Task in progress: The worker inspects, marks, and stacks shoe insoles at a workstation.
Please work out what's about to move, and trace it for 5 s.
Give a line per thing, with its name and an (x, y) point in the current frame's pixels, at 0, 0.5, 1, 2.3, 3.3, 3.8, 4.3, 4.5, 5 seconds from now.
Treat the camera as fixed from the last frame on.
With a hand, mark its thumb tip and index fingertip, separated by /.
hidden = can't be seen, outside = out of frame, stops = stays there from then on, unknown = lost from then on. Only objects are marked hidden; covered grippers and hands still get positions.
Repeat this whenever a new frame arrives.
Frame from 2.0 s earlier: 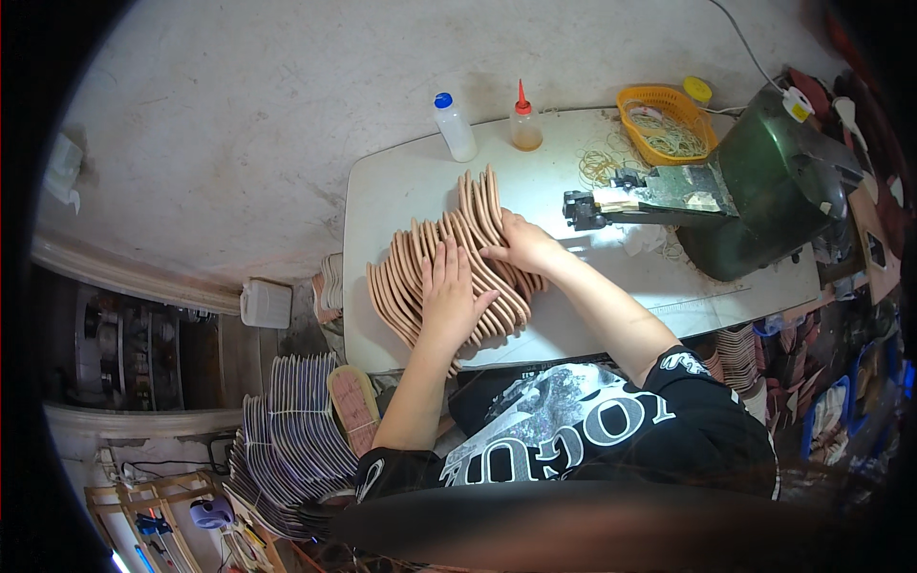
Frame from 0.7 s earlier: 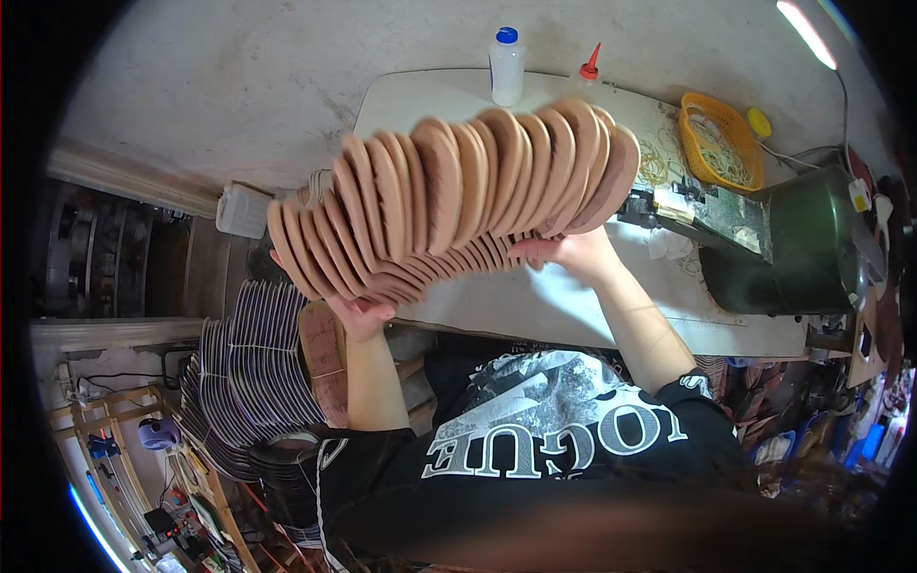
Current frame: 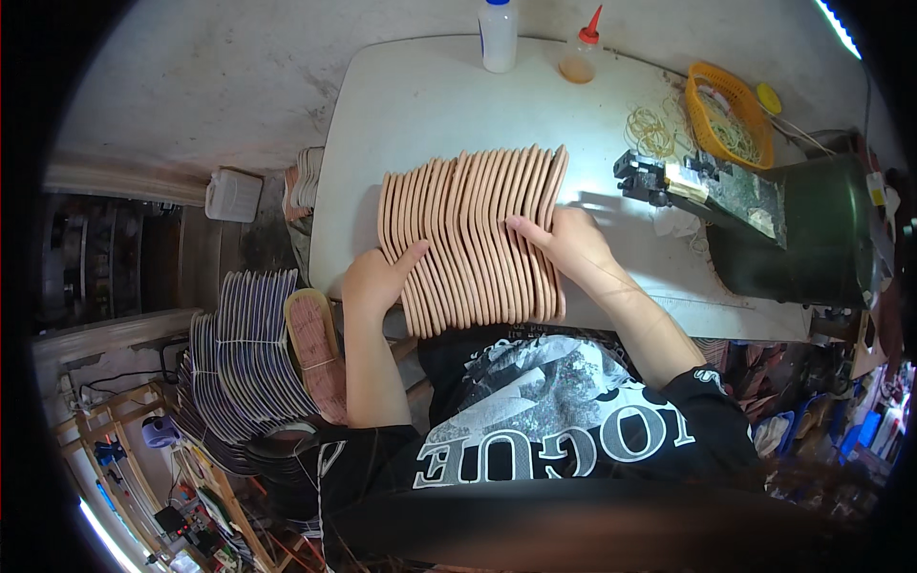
stack of tan insoles: (473, 239) (488, 234) (488, 230) (485, 228) (517, 244) stops
tan-edged insole with pink underside: hidden hidden hidden (559, 238) (588, 254) (547, 224) (592, 237) (591, 237) (582, 235)
left hand: (423, 246)/(391, 268) (435, 255)/(424, 252) (409, 241)/(373, 236) (471, 241)/(430, 197) (605, 281)/(599, 253) (566, 227)/(539, 192) (609, 256)/(593, 215) (612, 256)/(598, 218) (609, 254)/(588, 214)
right hand: (512, 222)/(547, 235) (546, 223)/(560, 229) (559, 269)/(578, 218) (563, 251)/(572, 253) (613, 284)/(620, 280) (631, 313)/(643, 313) (631, 257)/(632, 249) (628, 259)/(629, 256) (613, 255)/(626, 263)

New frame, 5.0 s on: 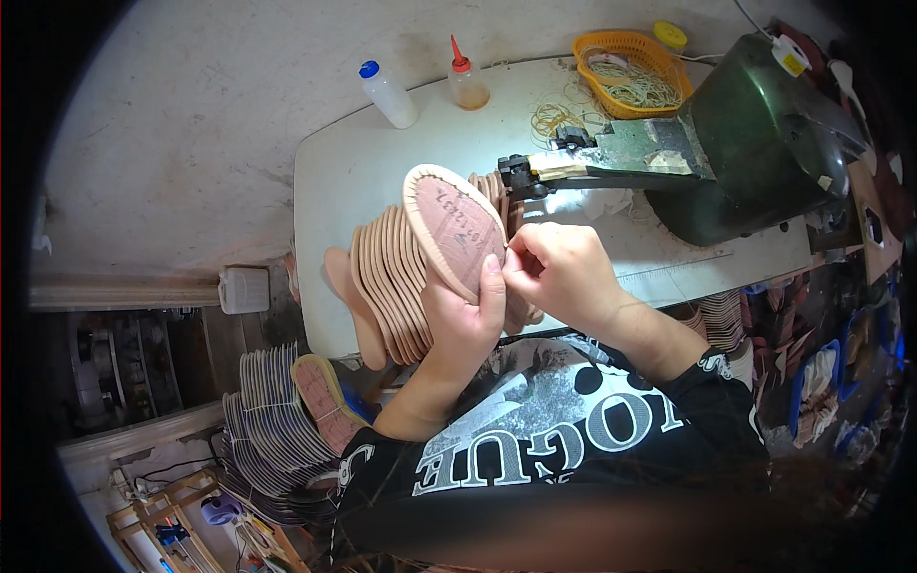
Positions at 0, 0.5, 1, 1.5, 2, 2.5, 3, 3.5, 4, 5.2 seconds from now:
tan-edged insole with pink underside: (470, 251) (459, 252) (461, 251) (445, 246) (427, 259) (426, 257) (411, 257) (467, 240) (540, 203) (503, 239)
left hand: (495, 260)/(466, 232) (471, 253)/(428, 222) (491, 269)/(452, 240) (487, 265)/(447, 240) (447, 271)/(391, 231) (468, 284)/(410, 241) (436, 271)/(362, 236) (447, 208)/(439, 189) (522, 146)/(514, 149) (461, 276)/(437, 252)
right hand: (511, 258)/(527, 261) (505, 255)/(504, 254) (509, 265)/(527, 262) (504, 260)/(516, 255) (496, 256)/(498, 254) (501, 272)/(504, 257) (480, 246)/(484, 245) (523, 330)/(507, 315) (564, 271)/(548, 276) (544, 308)/(555, 306)

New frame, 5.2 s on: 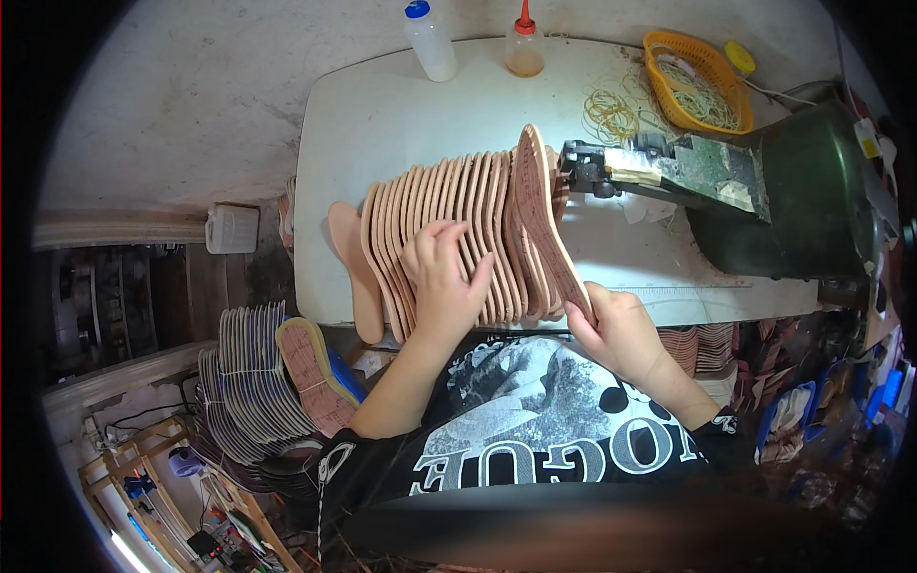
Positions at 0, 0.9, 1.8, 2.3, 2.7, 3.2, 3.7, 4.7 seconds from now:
tan-edged insole with pink underside: (545, 229) (517, 223) (525, 204) stops
tan-edged insole with pink underside: hidden (499, 229) (497, 239) (475, 262) (472, 256) (485, 260) (494, 255) (500, 258)
left hand: (483, 258)/(462, 228) (481, 242)/(470, 220) (476, 247)/(464, 216) (428, 266)/(443, 219) (488, 287)/(477, 247) (502, 278)/(482, 241) (524, 281)/(519, 251) (536, 290)/(537, 265)
right hand: (573, 311)/(582, 310) (521, 276)/(533, 242) (506, 257)/(517, 255) (506, 292)/(511, 287) (526, 270)/(527, 267) (534, 260)/(538, 263) (550, 265)/(548, 268) (552, 278)/(558, 274)

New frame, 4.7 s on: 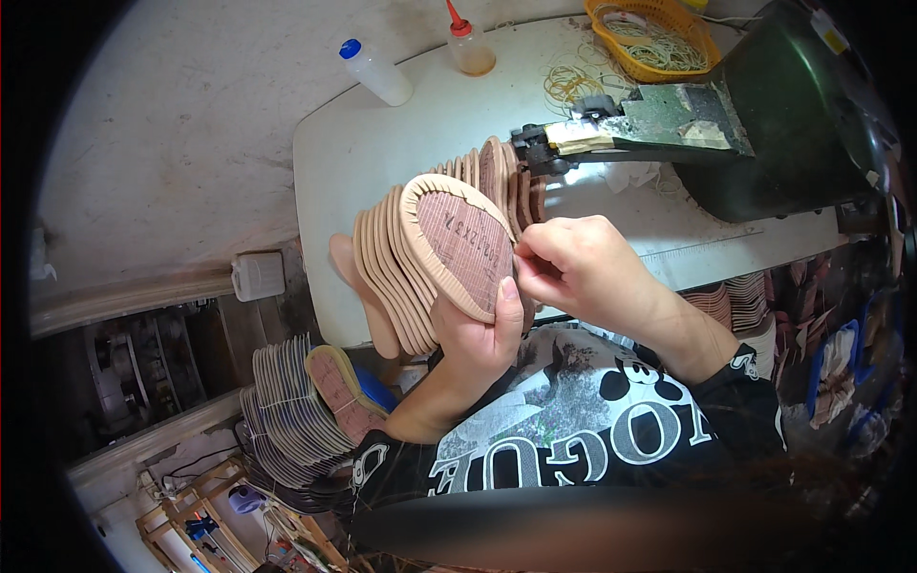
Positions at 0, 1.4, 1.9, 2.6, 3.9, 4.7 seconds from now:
tan-edged insole with pink underside: (466, 258) (463, 257) (449, 243) (552, 180) (501, 262) (551, 257)
left hand: (507, 281)/(504, 256) (487, 279)/(438, 237) (485, 256)/(437, 218) (520, 110)/(521, 122) (486, 229)/(494, 175) (359, 261)/(335, 249)
right hand: (523, 266)/(530, 261) (524, 259)/(527, 246) (554, 228)/(556, 219) (591, 255)/(566, 252) (514, 304)/(529, 299) (563, 300)/(571, 278)

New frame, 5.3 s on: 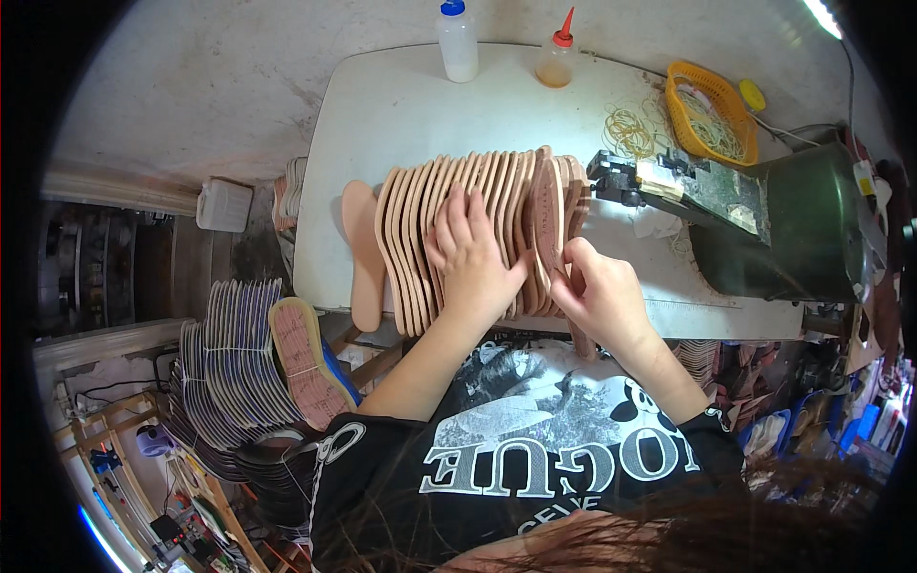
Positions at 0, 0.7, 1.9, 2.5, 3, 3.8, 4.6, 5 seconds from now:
stack of tan insoles: (466, 239) (461, 239) (463, 260) (448, 283) (464, 285) stops
pale rubber band: hidden hidden hidden hidden hidden (640, 311) (679, 263) (681, 275)
left hand: (525, 254)/(473, 194) (368, 251)/(345, 244) (432, 382)/(425, 370) (443, 215)/(427, 214) (477, 228)/(442, 227) stops
right hand: (559, 276)/(573, 266) (520, 239)/(550, 183) (433, 219)/(464, 200) (539, 292)/(531, 270) (671, 259)/(676, 257) (662, 282)/(647, 288) (678, 262)/(681, 263) (685, 273)/(694, 249)

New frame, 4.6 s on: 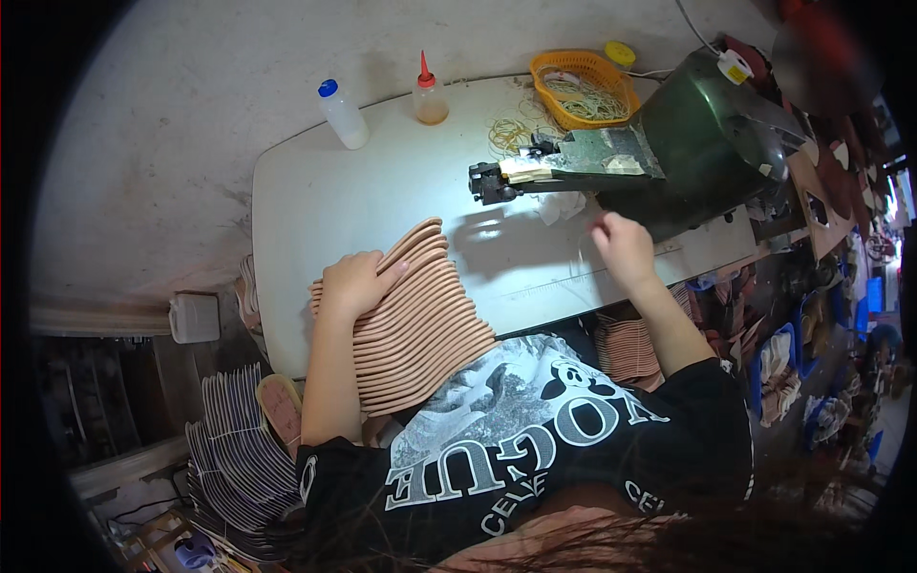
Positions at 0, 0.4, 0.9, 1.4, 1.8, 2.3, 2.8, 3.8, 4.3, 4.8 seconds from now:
stack of tan insoles: (408, 322) (410, 316) (407, 314) (406, 320) (404, 316) (401, 324) (390, 340) (380, 321) (371, 311) (305, 216)
pale rubber band: (596, 229) (601, 239) (455, 237) (419, 236) (423, 236) (415, 267) (417, 319) (383, 319) (368, 305) (303, 199)
left hand: (405, 265)/(380, 273) (407, 261)/(380, 270) (398, 248)/(391, 252) (415, 238)/(423, 222) (399, 222)/(385, 250) (384, 263)/(375, 282) (358, 300)/(341, 324) (315, 314)/(329, 332) (327, 327)/(325, 328) (326, 243)/(264, 264)
right hand: (593, 229)/(598, 228) (604, 235)/(605, 212) (446, 253)/(455, 228) (407, 246)/(417, 223) (422, 248)/(427, 233) (430, 283)/(437, 239) (475, 348)/(467, 305) (461, 323)/(459, 280) (435, 344)/(427, 290) (433, 301)/(421, 256)

